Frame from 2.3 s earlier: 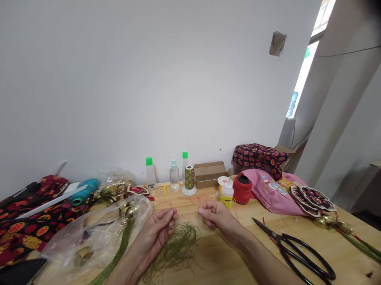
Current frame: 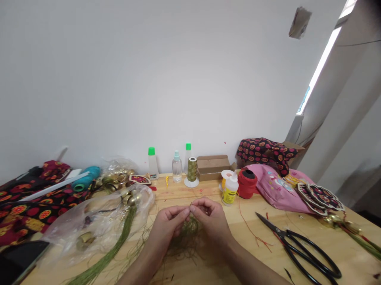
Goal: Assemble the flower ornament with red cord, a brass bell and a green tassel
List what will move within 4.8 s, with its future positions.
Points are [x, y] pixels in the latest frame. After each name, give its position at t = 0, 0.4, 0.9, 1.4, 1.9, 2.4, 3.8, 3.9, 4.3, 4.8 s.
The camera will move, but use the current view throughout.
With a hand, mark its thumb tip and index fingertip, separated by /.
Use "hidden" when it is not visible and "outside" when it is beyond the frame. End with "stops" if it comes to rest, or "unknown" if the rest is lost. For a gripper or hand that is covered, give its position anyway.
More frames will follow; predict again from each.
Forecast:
thin green thread strand: [190, 207] [190, 208] [190, 208] [189, 208] [209, 207] [193, 209] [197, 205] [192, 201] [187, 204] [187, 205]
left hand: [192, 210]/[192, 216] [193, 211]/[192, 219] [194, 212]/[192, 220] [194, 212]/[193, 219] [183, 211]/[187, 217] [196, 212]/[200, 215] [189, 209]/[189, 211] [186, 204]/[186, 205] [186, 203]/[187, 201] [187, 204]/[189, 201]
right hand: [190, 208]/[191, 208] [189, 208]/[192, 208] [189, 210]/[188, 206] [190, 211]/[187, 209] [210, 194]/[210, 202] [193, 208]/[190, 210] [206, 196]/[205, 205] [202, 200]/[200, 208] [189, 207]/[190, 215] [188, 210]/[189, 216]

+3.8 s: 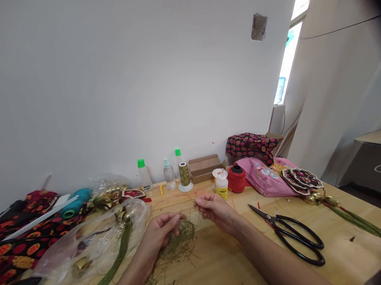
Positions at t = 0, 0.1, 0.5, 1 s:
thin green thread strand: [189, 209] [184, 206] [180, 210] [180, 211]
left hand: [182, 214]/[184, 216] [178, 210]/[180, 211] [179, 209]/[181, 207] [180, 210]/[182, 206]
right hand: [196, 199]/[197, 208] [193, 203]/[193, 211] [181, 213]/[184, 220] [180, 216]/[183, 221]

